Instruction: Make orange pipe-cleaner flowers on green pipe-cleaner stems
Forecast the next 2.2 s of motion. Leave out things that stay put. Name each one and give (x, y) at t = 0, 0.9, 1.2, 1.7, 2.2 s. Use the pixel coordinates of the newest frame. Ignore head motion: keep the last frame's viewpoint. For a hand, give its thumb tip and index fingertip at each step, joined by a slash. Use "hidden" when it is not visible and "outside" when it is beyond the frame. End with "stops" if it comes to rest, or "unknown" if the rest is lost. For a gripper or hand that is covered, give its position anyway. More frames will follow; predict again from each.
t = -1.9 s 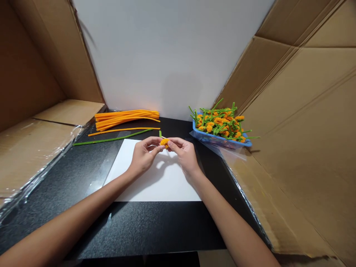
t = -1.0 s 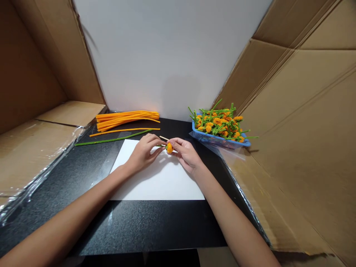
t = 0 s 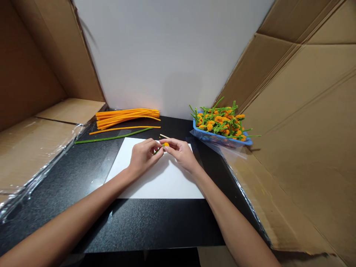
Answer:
left hand: (162, 148)/(161, 150) (161, 146)/(162, 147) (162, 144)/(162, 144) (164, 142)/(164, 138) (164, 143)/(163, 140)
right hand: (163, 148)/(159, 142) (163, 147)/(160, 139) (165, 145)/(162, 136) (164, 144)/(165, 134) (167, 144)/(163, 139)

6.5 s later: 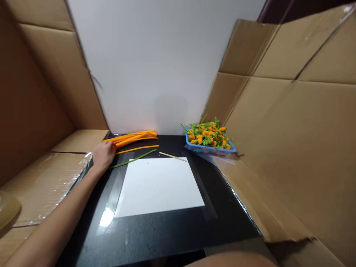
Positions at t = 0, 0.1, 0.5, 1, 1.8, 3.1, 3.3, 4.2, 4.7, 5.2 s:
orange pipe cleaner: (137, 148) (137, 148) (137, 148) (137, 148) (154, 145) (154, 201) (155, 201) (186, 205) (188, 206) (193, 209)
orange pipe cleaner: hidden hidden hidden (128, 144) (151, 144) (149, 205) (150, 204) (132, 203) (162, 165) (117, 226)
left hand: (115, 147)/(114, 147) (115, 147)/(115, 147) (116, 146)/(117, 146) (113, 146)/(114, 146) (113, 142)/(115, 142) (164, 163)/(165, 177) (164, 166)/(166, 179) (158, 167)/(163, 164) (164, 166)/(165, 163) (162, 164)/(162, 161)

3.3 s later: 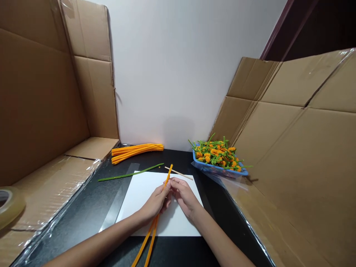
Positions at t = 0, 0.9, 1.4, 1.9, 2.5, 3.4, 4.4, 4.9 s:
orange pipe cleaner: (156, 222) (191, 233) (193, 235) (199, 240) (203, 246) (196, 239) (189, 242) (187, 241)
orange pipe cleaner: (152, 225) (132, 220) (168, 181) (113, 245) (107, 252) (101, 259) (133, 208) (133, 208)
left hand: (171, 181)/(171, 197) (163, 181)/(168, 179) (170, 182)/(171, 179) (168, 179)/(168, 175) (167, 179)/(167, 176) (166, 184)/(171, 181) (167, 186)/(164, 184) (165, 184)/(162, 184)
right hand: (168, 180)/(167, 184) (176, 174)/(174, 171) (174, 174)/(171, 176) (169, 178)/(165, 178) (169, 180)/(165, 180) (170, 178)/(168, 189) (168, 181)/(168, 193) (167, 180)/(166, 192)

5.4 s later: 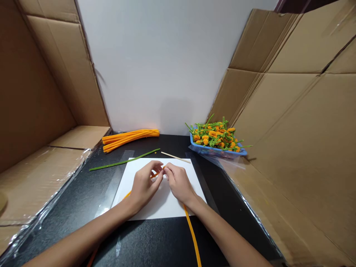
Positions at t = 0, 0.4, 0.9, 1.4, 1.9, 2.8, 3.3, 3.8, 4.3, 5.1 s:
orange pipe cleaner: (189, 220) (196, 219) (194, 219) (196, 219) (197, 218) (197, 217) (197, 217) (196, 218) (200, 218) (196, 220)
orange pipe cleaner: (127, 196) (90, 254) (91, 255) (88, 257) (89, 257) (82, 259) (80, 262) (78, 265) (79, 261) (89, 250)
left hand: (161, 171)/(163, 166) (161, 169)/(161, 164) (162, 171)/(166, 168) (163, 172)/(166, 169) (163, 172)/(167, 170) (162, 172)/(161, 173) (160, 173)/(158, 176) (158, 171)/(161, 173) (158, 172)/(163, 174) (157, 175)/(163, 178)
right hand: (166, 168)/(165, 178) (165, 166)/(163, 171) (166, 167)/(163, 170) (165, 168)/(163, 172) (164, 169)/(163, 172) (165, 169)/(164, 173) (165, 170)/(165, 173) (164, 171)/(165, 173) (165, 176)/(167, 178) (166, 178)/(167, 180)

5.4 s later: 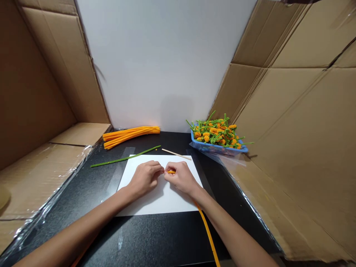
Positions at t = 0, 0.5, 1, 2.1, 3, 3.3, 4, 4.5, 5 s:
orange pipe cleaner: (202, 215) (199, 198) (203, 215) (209, 218) (212, 221) (213, 225) (219, 222) (219, 221) (216, 209)
orange pipe cleaner: (83, 252) (162, 168) (164, 170) (108, 172) (106, 167) (115, 167) (118, 180) (112, 177) (116, 182)
left hand: (156, 172)/(164, 175) (158, 167)/(163, 169) (158, 171)/(165, 172) (154, 167)/(160, 173) (153, 183)/(157, 184) (153, 184)/(157, 187) (159, 182)/(160, 186) (155, 184)/(160, 190) (157, 173)/(164, 175)
right hand: (167, 175)/(168, 178) (167, 167)/(165, 172) (166, 172)/(166, 175) (166, 170)/(164, 173) (163, 189)/(163, 188) (163, 191)/(162, 191) (164, 190)/(165, 186) (164, 192)/(165, 188) (167, 177)/(167, 177)

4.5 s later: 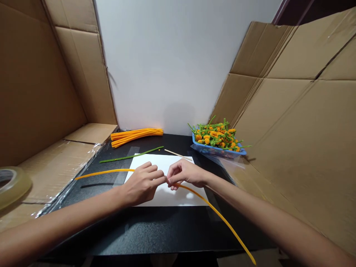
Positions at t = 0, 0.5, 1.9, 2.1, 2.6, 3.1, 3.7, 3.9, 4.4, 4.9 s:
orange pipe cleaner: (216, 211) (214, 204) (202, 169) (201, 170) (201, 171) (200, 171) (201, 170) (201, 169) (199, 169) (198, 168)
orange pipe cleaner: (121, 170) (123, 176) (135, 163) (135, 163) (133, 163) (133, 163) (128, 162) stops
left hand: (159, 178)/(163, 184) (160, 171)/(166, 172) (165, 168)/(167, 170) (165, 168)/(167, 171) (165, 168)/(167, 171) (162, 167)/(168, 169) (157, 161)/(162, 163) (157, 161)/(161, 164) (163, 167)/(167, 165) (158, 168)/(165, 172)
right hand: (167, 184)/(168, 182) (170, 174)/(169, 174) (168, 173)/(176, 177) (169, 173)/(175, 178) (170, 173)/(175, 179) (171, 170)/(179, 179) (174, 167)/(177, 173) (173, 166)/(176, 173) (171, 169)/(173, 174) (169, 172)/(172, 177)

